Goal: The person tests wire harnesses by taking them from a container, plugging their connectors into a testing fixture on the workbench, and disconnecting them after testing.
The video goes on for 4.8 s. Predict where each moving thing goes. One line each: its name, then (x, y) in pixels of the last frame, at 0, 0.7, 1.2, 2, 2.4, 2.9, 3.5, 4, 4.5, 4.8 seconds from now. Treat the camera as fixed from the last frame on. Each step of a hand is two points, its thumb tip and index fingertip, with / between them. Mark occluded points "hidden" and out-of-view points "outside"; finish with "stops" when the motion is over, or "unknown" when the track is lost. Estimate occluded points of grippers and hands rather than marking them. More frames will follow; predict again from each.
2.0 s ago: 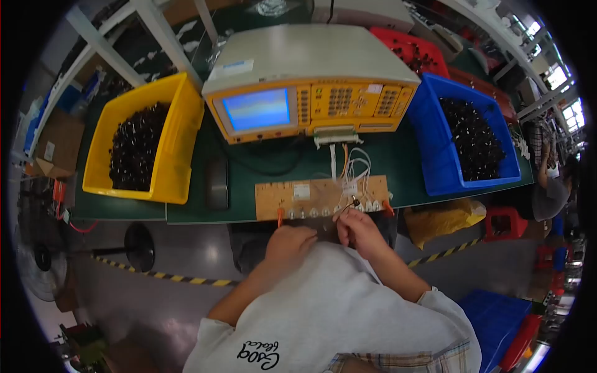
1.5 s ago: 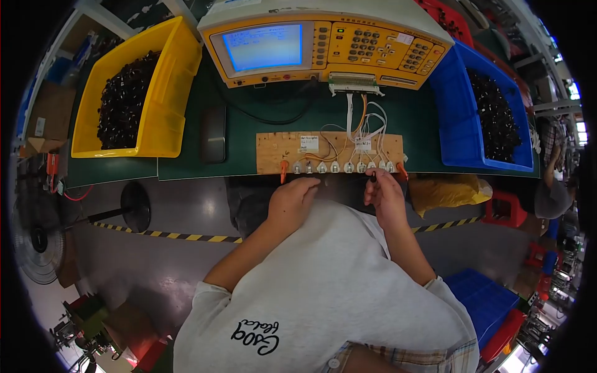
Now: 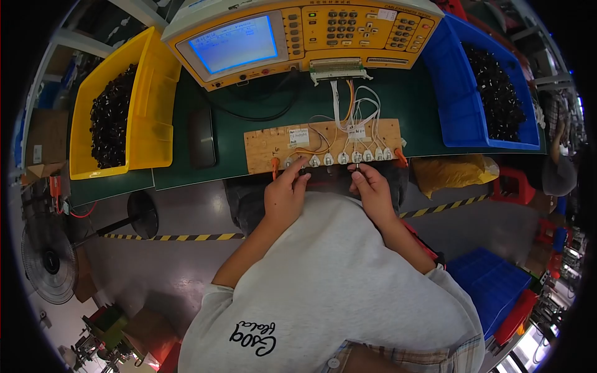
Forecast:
left hand: (308, 178)/(304, 161) (308, 177)/(305, 163) (290, 186)/(286, 171) (245, 164)/(242, 151) (246, 165)/(239, 151) (232, 162)/(197, 152) (221, 166)/(187, 160) (200, 159)/(166, 147) (131, 115)/(125, 121) (127, 112)/(122, 117)
right hand: (354, 174)/(349, 170) (355, 169)/(349, 173) (367, 178)/(374, 160) (363, 175)/(365, 159) (353, 175)/(353, 163) (350, 173)/(349, 160) (358, 172)/(360, 161) (359, 173)/(360, 161) (362, 175)/(362, 163) (365, 176)/(366, 162)

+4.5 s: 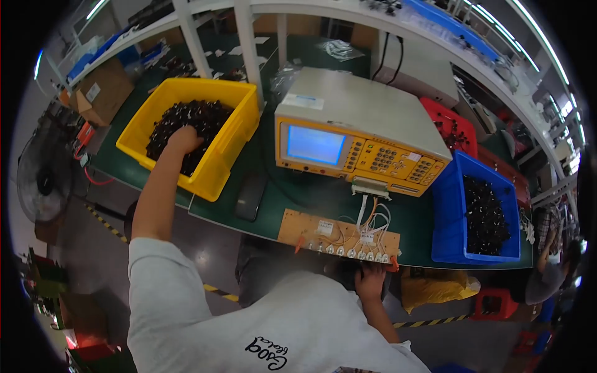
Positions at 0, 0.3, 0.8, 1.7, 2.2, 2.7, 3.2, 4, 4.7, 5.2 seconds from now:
thin black wire harness: hidden hidden (185, 109) (202, 122) (336, 275) (341, 268) (341, 266) stops
left hand: (203, 141)/(194, 142) (203, 137)/(196, 137) (184, 108)/(182, 110) (200, 130)/(203, 121) (323, 285)/(323, 280) (315, 271)/(319, 266) (319, 262)/(324, 256) (322, 258)/(324, 249) (323, 262)/(325, 252) (198, 120)/(197, 110)
right hand: (359, 272)/(362, 262) (362, 274)/(366, 263) (348, 278)/(352, 270) (451, 248)/(443, 228) (350, 274)/(344, 276) (359, 270)/(355, 267) (361, 272)/(358, 267) (362, 267)/(359, 262) stops

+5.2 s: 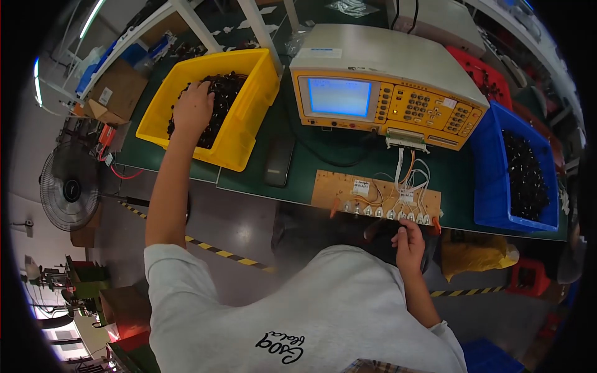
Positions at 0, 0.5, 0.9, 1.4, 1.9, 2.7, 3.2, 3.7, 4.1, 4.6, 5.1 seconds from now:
thin black wire harness: (379, 227) (374, 227) (374, 225) (381, 224) (423, 235) (482, 196) (509, 173) hidden hidden hidden hidden
thin black wire harness: hidden hidden (194, 84) (186, 70) (354, 216) (392, 237) (380, 239) (386, 241) (374, 239) (371, 237) (374, 234)
left hand: (211, 91)/(208, 81) (216, 89)/(213, 83) (197, 84)/(197, 87) (190, 78)/(192, 77) (341, 226)/(346, 224) (372, 257)/(378, 251) (365, 252)/(371, 245) (369, 251)/(375, 248) (360, 247)/(365, 241) (359, 237)/(362, 229) (357, 227)/(361, 222)
right hand: (401, 229)/(400, 222) (392, 234)/(389, 230) (385, 237)/(381, 234) (381, 235)/(386, 224) (422, 239)/(422, 237) (500, 185)/(510, 175) (506, 169)/(509, 162) (452, 233)/(459, 211) (375, 255)/(376, 251) (379, 249)/(378, 242) (390, 239)/(393, 228)

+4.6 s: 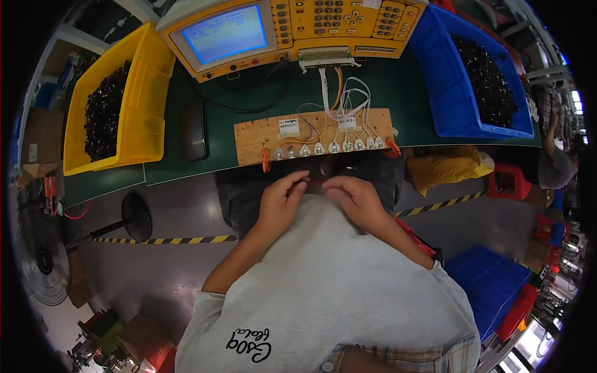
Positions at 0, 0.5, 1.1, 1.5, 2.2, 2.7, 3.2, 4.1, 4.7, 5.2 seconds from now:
thin black wire harness: (317, 181) (321, 176) (324, 178) (324, 179) (320, 166) (321, 167) (314, 170) (325, 177) hidden hidden
thin black wire harness: hidden hidden hidden hidden hidden hidden (83, 84) (339, 194) (352, 196) (324, 174)
left hand: (303, 185)/(306, 175) (298, 174)/(301, 167) (299, 169)/(301, 164) (299, 166)/(302, 162) (239, 160)/(230, 138) (113, 98)/(109, 97) (83, 88)/(81, 86) (287, 218)/(292, 205) (311, 209)/(317, 204) (298, 177)/(301, 170)
right hand: (330, 194)/(326, 186) (341, 176)/(342, 163) (348, 165)/(343, 166) (343, 168)/(341, 175) (340, 154)/(337, 165) (343, 155)/(336, 163) (321, 164)/(317, 173) (324, 172)/(322, 183) (417, 132)/(406, 120) (349, 176)/(344, 179)

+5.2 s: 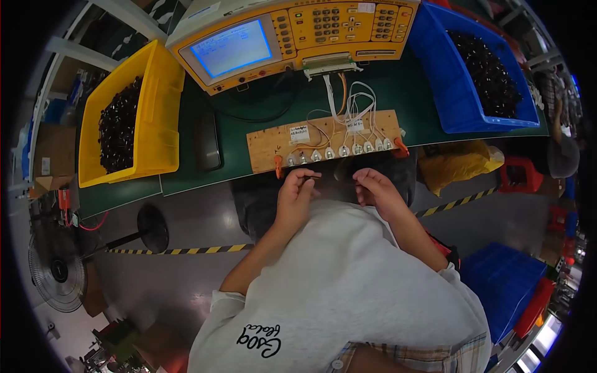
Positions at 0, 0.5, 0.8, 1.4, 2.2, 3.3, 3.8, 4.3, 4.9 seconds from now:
left hand: (311, 181)/(313, 175) (309, 173)/(311, 165) stops
right hand: (359, 178)/(356, 181) (363, 169)/(364, 160) (352, 171)/(351, 167) (356, 164)/(356, 158) stops

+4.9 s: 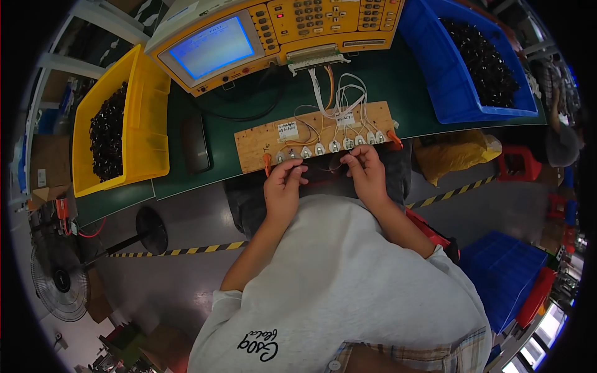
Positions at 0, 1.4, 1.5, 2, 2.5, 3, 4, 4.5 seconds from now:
thin black wire harness: (325, 169) (324, 170) (323, 169) (323, 167) (324, 168) (337, 166) (324, 170) (325, 164)
left hand: (299, 168)/(300, 161) (299, 169)/(300, 161) (299, 169)/(300, 161) (299, 169)/(302, 162) (258, 173)/(265, 165) (113, 135)/(109, 127) (104, 128)/(105, 131) (112, 129)/(113, 132)
right hand: (347, 157)/(351, 155) (349, 158)/(352, 152) (349, 157)/(353, 151) (344, 154)/(347, 149) (350, 159)/(355, 152) (360, 167)/(364, 165) (331, 168)/(325, 182) (330, 163)/(322, 174)

